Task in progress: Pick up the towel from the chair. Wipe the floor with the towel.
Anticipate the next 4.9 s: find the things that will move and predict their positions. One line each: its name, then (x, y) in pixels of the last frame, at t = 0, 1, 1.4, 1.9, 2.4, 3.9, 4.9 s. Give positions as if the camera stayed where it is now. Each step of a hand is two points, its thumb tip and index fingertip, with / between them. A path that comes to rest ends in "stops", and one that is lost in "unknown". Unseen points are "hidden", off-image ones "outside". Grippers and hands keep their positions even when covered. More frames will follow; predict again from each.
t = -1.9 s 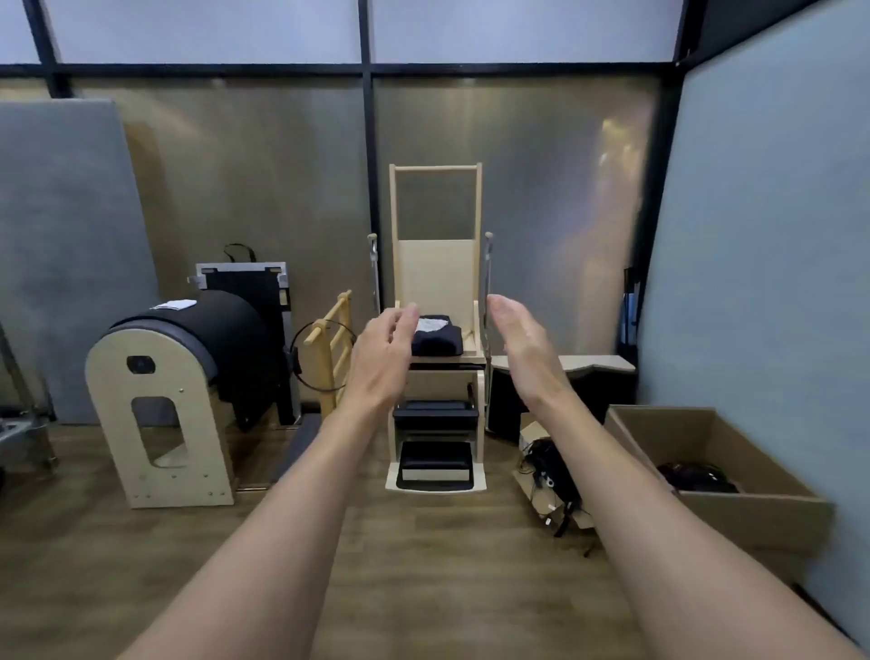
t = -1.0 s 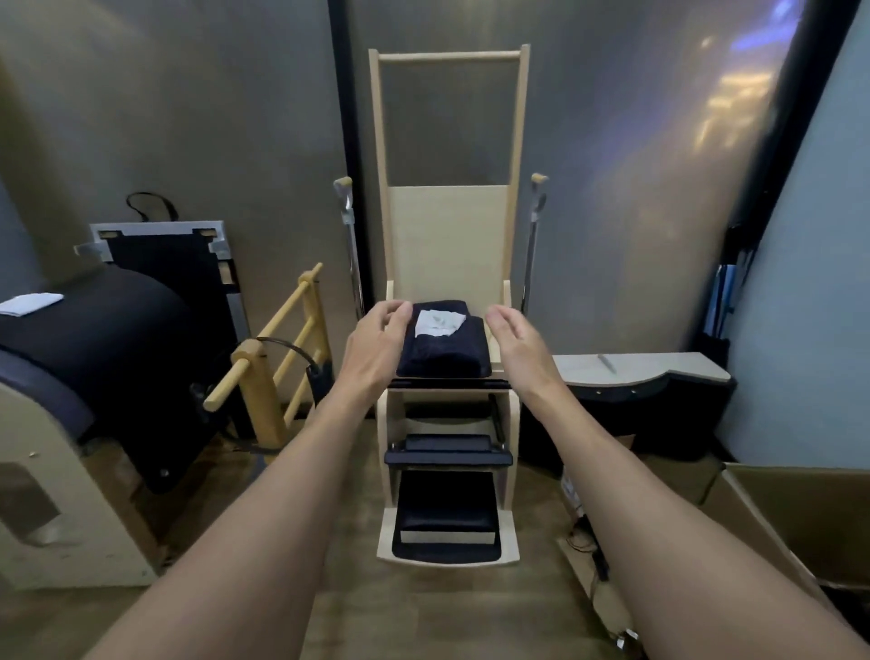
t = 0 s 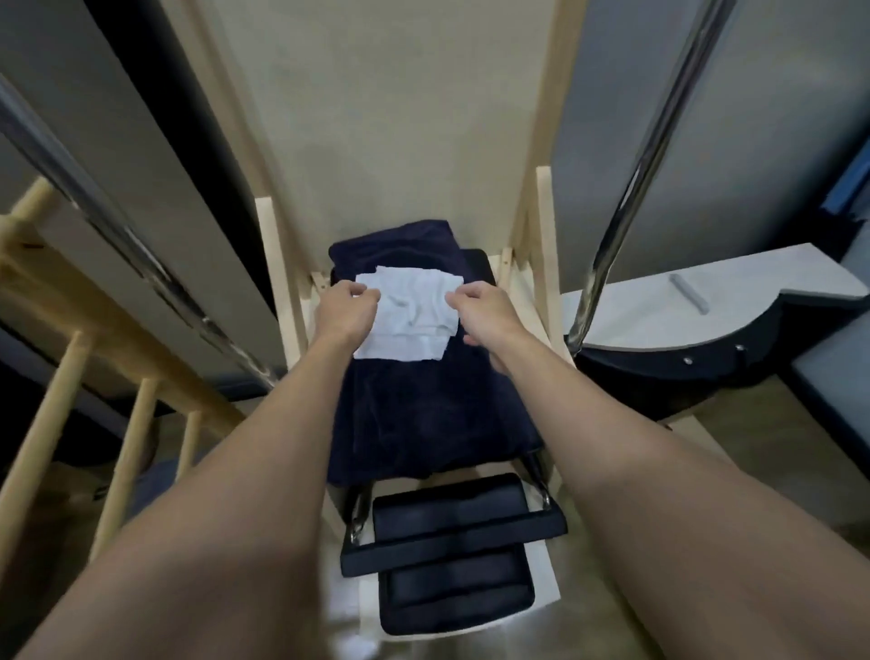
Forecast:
small white towel: (408, 313) outside hidden hidden hidden outside outside
left hand: (374, 290)/(369, 287) outside unknown
right hand: (449, 297)/(454, 301) outside unknown

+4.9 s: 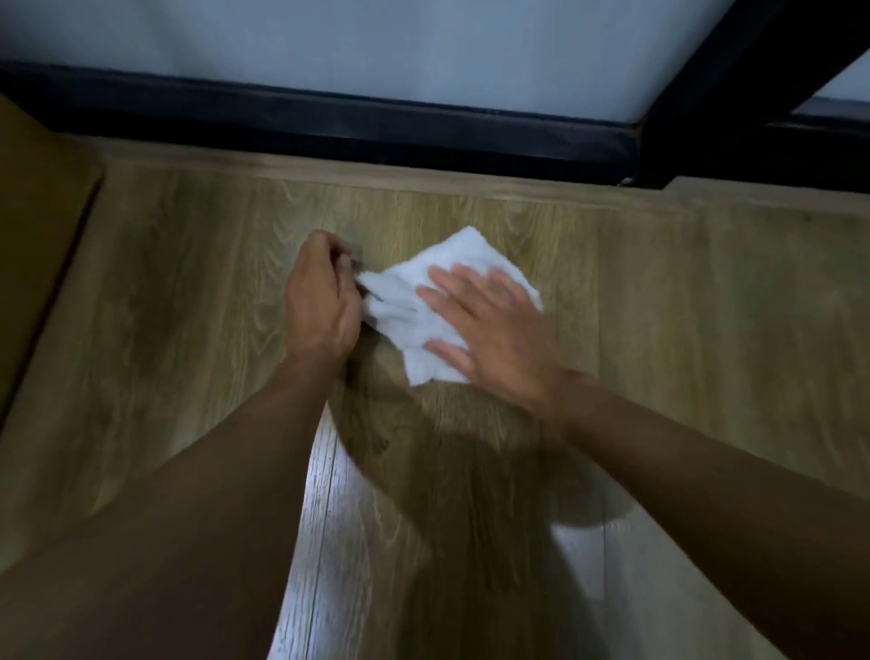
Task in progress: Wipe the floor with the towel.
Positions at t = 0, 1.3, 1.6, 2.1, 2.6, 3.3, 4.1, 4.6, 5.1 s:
small white towel: (449, 305) (506, 311) (510, 257) (575, 272) (653, 288) (704, 267) (815, 289) (845, 278) outside
left hand: (338, 254)/(346, 251) (404, 284)/(402, 244) (434, 277)/(420, 247) (535, 291)/(533, 237) (572, 273)/(550, 227) (614, 295)/(593, 263) (745, 315)/(726, 288) (795, 318)/(775, 278) (793, 294)/(786, 261)
right hand: (431, 341)/(431, 287) (507, 340)/(511, 289) (485, 287)/(498, 234) (541, 304)/(545, 251) (629, 308)/(634, 260) (677, 266)/(697, 221) (790, 310)/(794, 265) (866, 269)/(857, 248) outside

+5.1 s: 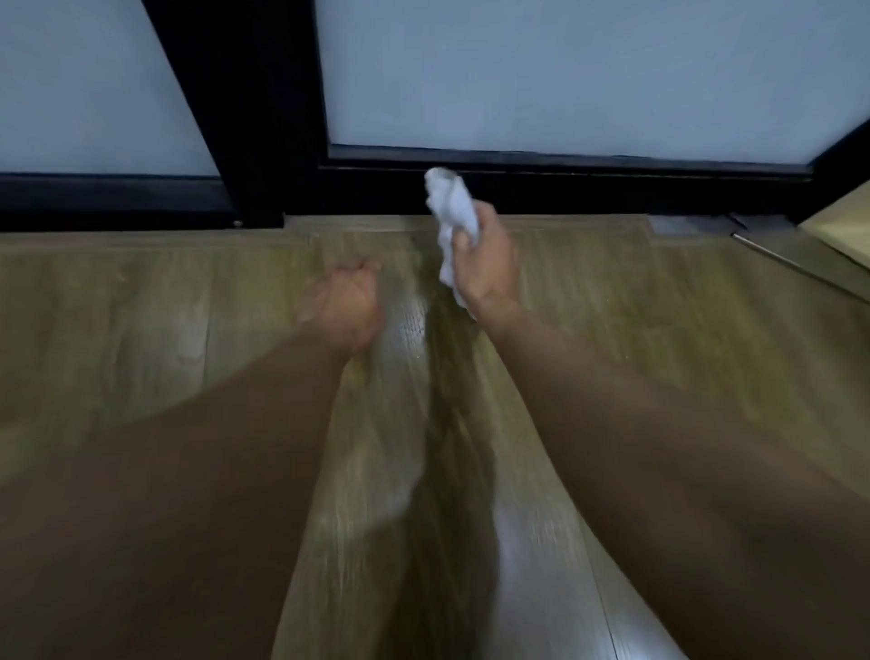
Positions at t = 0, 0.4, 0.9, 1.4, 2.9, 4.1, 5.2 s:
small white towel: (453, 229) (459, 260) (477, 255) (499, 274) (546, 286) (569, 265) (676, 271)
left hand: (367, 298)/(371, 272) (372, 323)/(370, 295) (371, 323)/(367, 300) (416, 324)/(422, 288) (471, 315)/(463, 294) (491, 329)/(464, 308) (558, 333)/(547, 321)
right hand: (462, 229)/(460, 207) (446, 269)/(442, 261) (448, 272)/(451, 240) (479, 292)/(470, 263) (542, 309)/(534, 273) (559, 284)/(551, 257) (672, 288)/(669, 263)

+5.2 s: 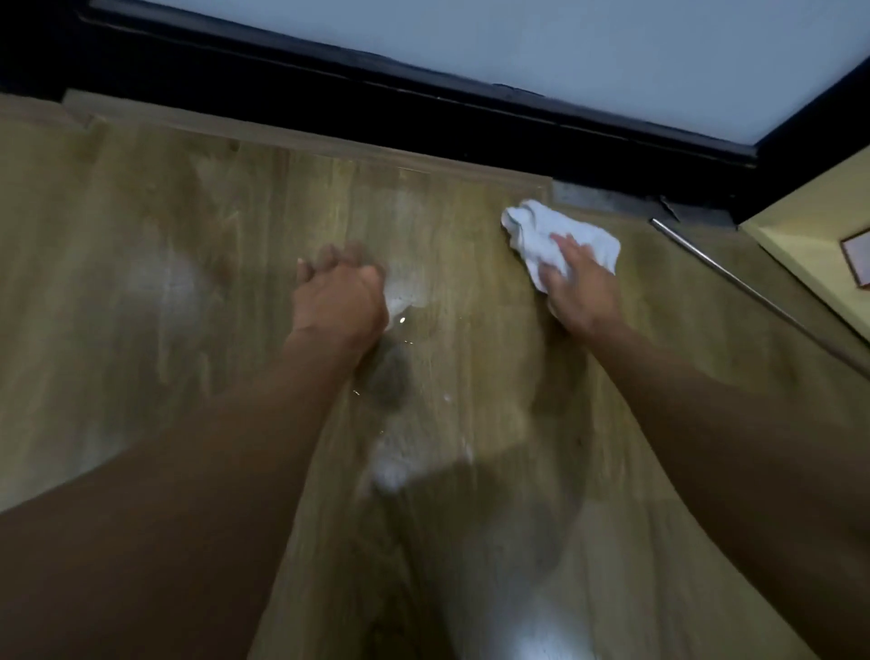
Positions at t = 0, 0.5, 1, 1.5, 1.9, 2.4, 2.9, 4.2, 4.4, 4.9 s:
small white towel: (559, 245) (618, 259) (614, 261) (612, 282) (597, 272) (529, 309) (565, 346) (724, 340) (670, 392) (644, 402)
left hand: (376, 287)/(378, 274) (385, 294)/(373, 272) (394, 294)/(396, 277) (407, 299)/(399, 277) (382, 288)/(396, 270) (394, 305)/(393, 283) (411, 319)/(400, 283) (585, 388)/(569, 362) (572, 400)/(559, 360) (566, 397)/(559, 363)
right hand: (548, 263)/(556, 235) (591, 262)/(605, 235) (586, 273)/(602, 242) (598, 312)/(606, 275) (576, 305)/(587, 264) (520, 339)/(516, 293) (556, 377)/(551, 333) (695, 343)/(712, 315) (653, 431)/(648, 387) (630, 435)/(625, 388)

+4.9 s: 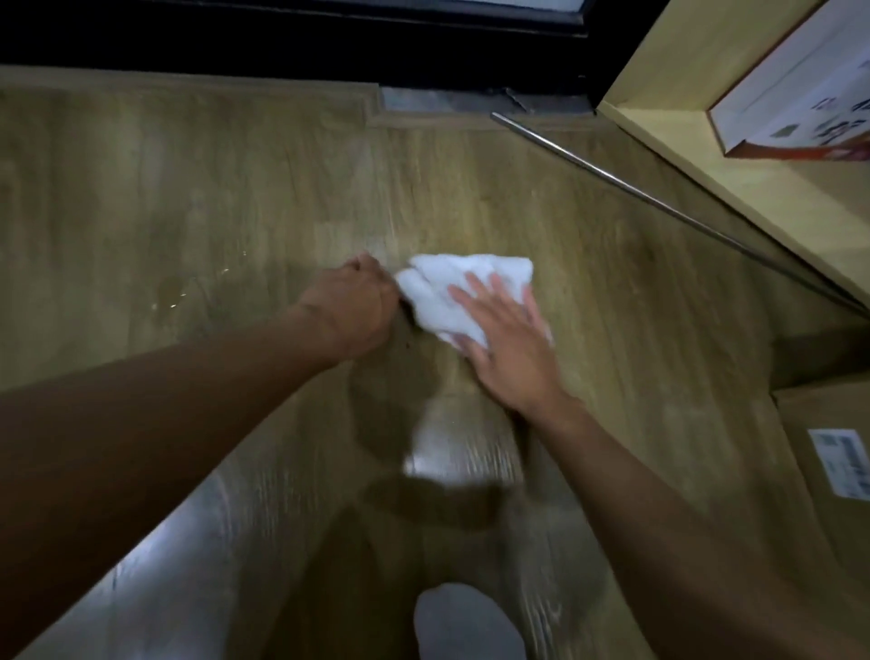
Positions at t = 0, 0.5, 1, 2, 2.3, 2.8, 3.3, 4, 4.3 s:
small white towel: (472, 297) (460, 288) (416, 268) (303, 249) (270, 279) (243, 281) (235, 290) (201, 344) (191, 442)
left hand: (381, 301)/(381, 270) (363, 312)/(375, 264) (314, 315)/(321, 291) (166, 370)/(178, 318) (109, 379)/(130, 321) (90, 393)/(91, 330) (89, 413)/(90, 330) (54, 433)/(70, 333) (58, 440)/(77, 335)
right hand: (460, 331)/(455, 286) (453, 317)/(451, 280) (415, 292)/(410, 256) (268, 255)/(303, 232) (253, 315)/(267, 277) (230, 316)/(230, 284) (223, 321)/(221, 285) (204, 381)/(184, 341) (197, 494)/(165, 445)

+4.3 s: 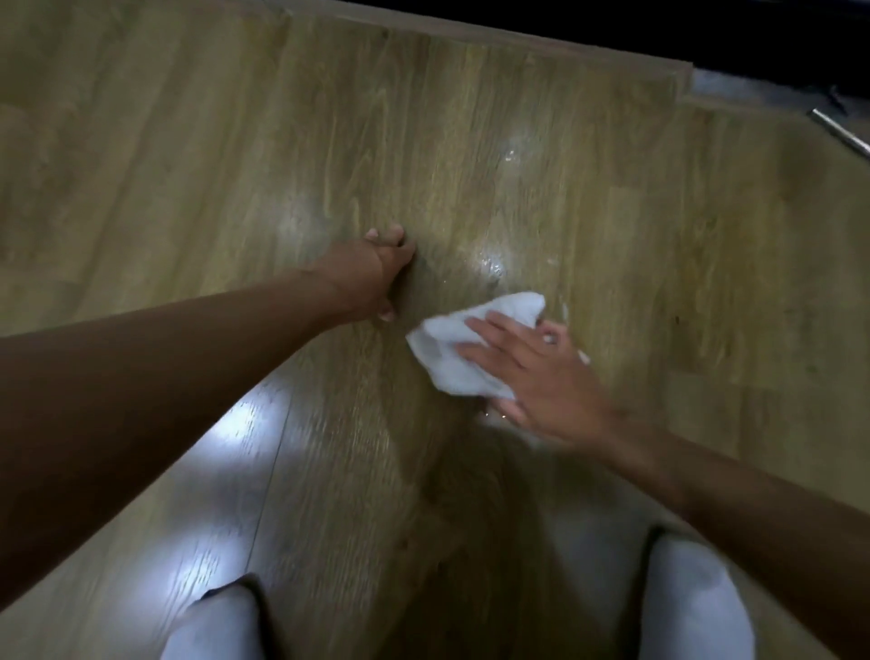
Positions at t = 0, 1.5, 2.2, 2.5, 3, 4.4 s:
small white towel: (485, 346) (348, 176) (328, 150) (206, 156) (223, 177) (71, 145)
left hand: (385, 313)/(412, 236) (307, 289)/(318, 251) (218, 247)/(237, 210) (144, 187)/(181, 174) (192, 185)/(223, 157) (49, 173)/(57, 161)
right hand: (482, 389)/(463, 342) (324, 200)/(322, 166) (310, 167)/(317, 130) (215, 196)/(218, 153) (226, 204)/(246, 173) (103, 177)/(90, 142)

